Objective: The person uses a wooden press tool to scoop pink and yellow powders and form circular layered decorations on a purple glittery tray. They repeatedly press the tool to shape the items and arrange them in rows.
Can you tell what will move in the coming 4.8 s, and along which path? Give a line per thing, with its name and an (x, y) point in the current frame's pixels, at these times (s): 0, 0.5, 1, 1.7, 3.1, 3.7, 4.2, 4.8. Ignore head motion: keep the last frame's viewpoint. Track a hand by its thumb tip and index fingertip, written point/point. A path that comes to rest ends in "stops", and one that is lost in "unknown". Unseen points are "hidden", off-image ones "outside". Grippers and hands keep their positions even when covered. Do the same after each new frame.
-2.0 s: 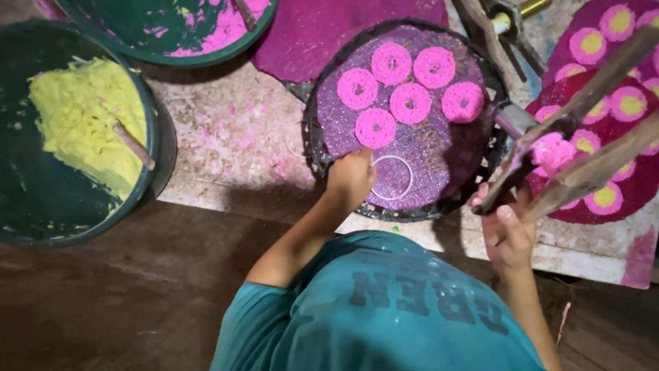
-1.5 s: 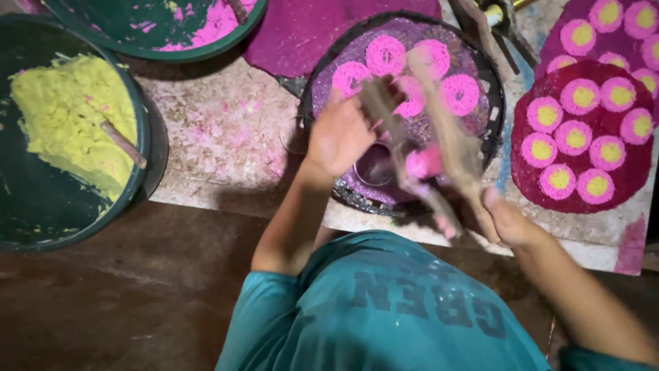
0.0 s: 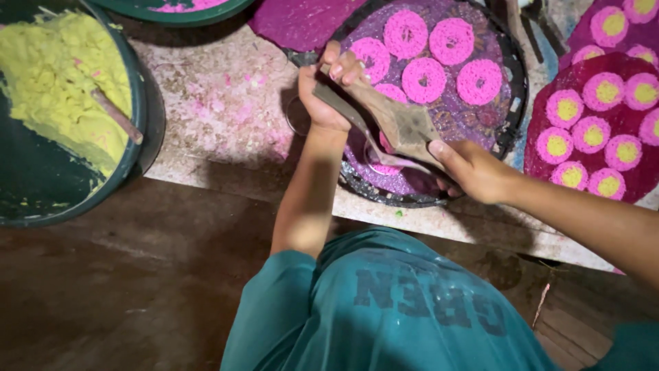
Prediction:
wooden press with silver nozzle: (399, 129) (416, 114) (460, 101) (569, 154) (438, 110) (431, 110) (445, 99) (492, 108)
white ring mold: (384, 156) (384, 156) (384, 156) (438, 136) (412, 128) (412, 128) (412, 128) (413, 117)
left hand: (317, 69)/(328, 67) (336, 56)/(371, 55) (371, 151)/(358, 106) (438, 163)/(438, 106) (359, 48)/(374, 62) (361, 43)/(375, 59) (361, 54)/(391, 59) (421, 134)/(394, 89)
right hand: (437, 144)/(438, 180) (454, 136)/(453, 154) (496, 149)/(468, 147) (566, 220)/(518, 188) (475, 121)/(483, 139) (470, 121)/(478, 156) (483, 119)/(486, 120) (532, 137)/(503, 126)

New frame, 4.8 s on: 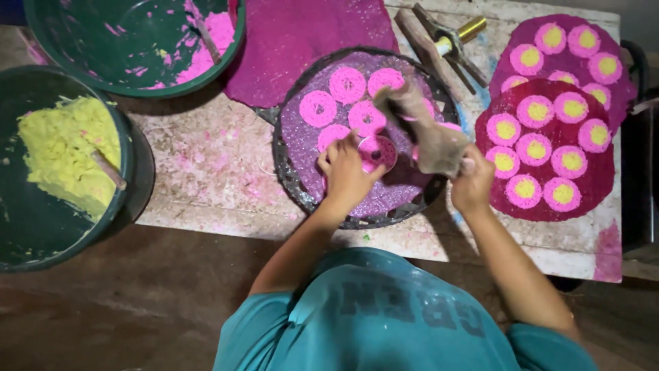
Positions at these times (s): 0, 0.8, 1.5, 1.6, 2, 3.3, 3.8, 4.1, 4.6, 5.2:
wooden press with silver nozzle: (432, 139) (568, 204) (368, 335) (298, 334) (124, 257) outside outside outside (21, 94) outside
white ring mold: (376, 155) (420, 157) (411, 156) stops
wooden spatula with pink paste: (207, 39) (207, 39) (207, 39) (207, 39) (207, 39) (214, 45) (201, 60) (190, 43) (155, 70) (182, 60)
left hand: (382, 167)/(353, 133) (439, 180)/(421, 127) (367, 328)/(360, 321) (286, 327)/(282, 321) (87, 268)/(110, 261) outside outside outside (27, 100)/(35, 94) (8, 90)/(3, 69)
right hand: (466, 158)/(448, 153) (567, 245)/(546, 227) (406, 341)/(404, 294) (333, 347)/(346, 310) (177, 278)/(203, 244) (155, 23)/(165, 26) (141, 62)/(137, 60) (110, 36)/(121, 43) outside (10, 72)/(2, 64)

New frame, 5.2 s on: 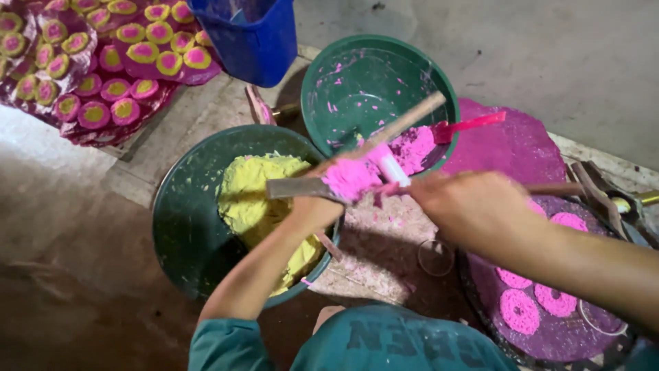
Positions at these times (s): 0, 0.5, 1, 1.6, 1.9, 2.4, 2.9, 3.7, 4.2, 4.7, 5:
wooden press with silver nozzle: (352, 173) (363, 120) (377, 117) (359, 103) (353, 95) (316, 68) (481, 219) (629, 366) outside outside outside
round black tray with purple glittery liner: (548, 278) (548, 278) (548, 278) (548, 278) (548, 278) (548, 278) (548, 278) (548, 278) (548, 278) (576, 291) (617, 302)
wooden spatula with pink paste: (474, 190) (461, 137) (433, 134) (390, 161) (414, 132) (425, 165) (458, 167) stops
left hand: (358, 184)/(358, 167) (370, 130)/(368, 100) (378, 134)/(383, 98) (362, 114)/(355, 87) (366, 119)/(339, 69) (331, 92)/(319, 78) (441, 241)/(445, 210) outside/(620, 337) (525, 350)/(501, 311) (511, 228)/(518, 211) (575, 341)/(560, 315)
right hand: (442, 198)/(423, 186) (432, 144)/(428, 138) (408, 138)/(408, 134) (396, 165)/(394, 144) (418, 142)/(415, 125) (428, 169)/(417, 156) (584, 191)/(580, 135) outside outside outside outside

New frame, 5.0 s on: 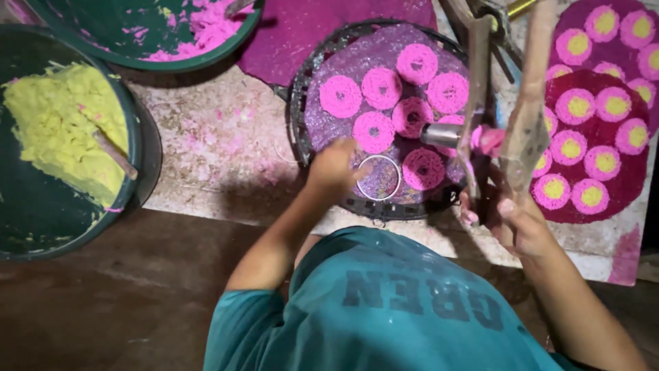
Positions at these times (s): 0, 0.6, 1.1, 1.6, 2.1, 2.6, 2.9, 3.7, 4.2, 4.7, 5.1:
wooden press with silver nozzle: (499, 139) (504, 154) (405, 176) (373, 158) (372, 147) (370, 157) (379, 143) (463, 138) (492, 149) (500, 157) (502, 161)
left hand: (370, 169)/(358, 148) (361, 159)/(357, 152) (291, 119)/(357, 83) (289, 110)/(307, 116) (304, 98)/(315, 104) (299, 106)/(312, 114) (301, 92)/(322, 95) (348, 195)/(345, 170) (349, 195)/(344, 165) (353, 195)/(350, 163) (375, 195)/(343, 148)
right hand: (506, 205)/(478, 164) (505, 214)/(472, 167) (461, 191)/(431, 215) (423, 169)/(437, 191) (421, 156)/(430, 163) (418, 163)/(437, 188) (425, 154)/(431, 156) (485, 182)/(448, 167) (498, 187)/(461, 175) (501, 197)/(461, 182) (502, 199)/(464, 185)

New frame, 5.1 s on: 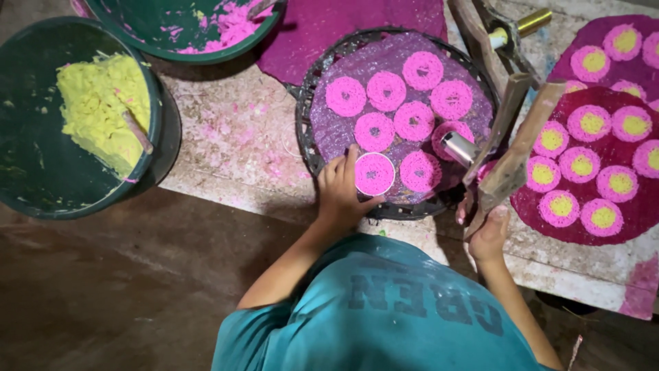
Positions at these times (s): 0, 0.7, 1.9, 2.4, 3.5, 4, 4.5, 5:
wooden press with silver nozzle: (499, 165) (557, 103) outside stops
wooden press with brass nozzle: (489, 41) (489, 41) (471, 20) (463, 49) (381, 126) (384, 103) (368, 58) (339, 44)
white ring mold: (373, 174) (272, 153) (246, 114) hidden (273, 165) stops
left hand: (379, 198)/(351, 150) (292, 164)/(237, 137) (260, 111)/(244, 88) (307, 18)/outside (321, 41)/(337, 60) (322, 26)/(339, 49) outside outside
right hand: (505, 209)/(469, 195) (544, 146)/(528, 153) (507, 53)/(516, 44) (509, 111)/(467, 104) (423, 160)/(412, 179) (419, 132)/(424, 149) (411, 88)/(416, 120) (379, 72)/(383, 87)

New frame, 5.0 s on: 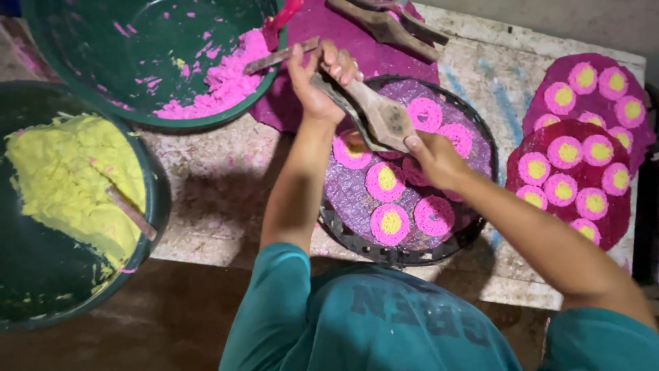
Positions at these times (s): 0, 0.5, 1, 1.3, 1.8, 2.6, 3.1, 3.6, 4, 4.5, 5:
wooden press with brass nozzle: (379, 118) (423, 113) (416, 116) (460, 140) (454, 148) (479, 204) (506, 174) (497, 160) (509, 124) (499, 119) (520, 101)
left hand: (295, 46)/(328, 64) (353, 42)/(372, 58) (353, 36)/(373, 57) (399, 65)/(413, 81) (396, 73)/(412, 94) (425, 126)/(434, 148) (461, 91)/(471, 114) (447, 90)/(456, 109) (460, 45)/(468, 66) (450, 51)/(458, 70) (465, 99)/(455, 101)
right hand: (413, 138)/(407, 144) (456, 136)/(457, 150) (447, 139)/(442, 146) (494, 163)/(490, 192) (479, 172)/(476, 175) (506, 230)/(501, 231) (540, 202)/(532, 214) (523, 184)/(522, 186) (534, 150)/(530, 164) (527, 145)/(527, 155) (549, 137)/(542, 148)

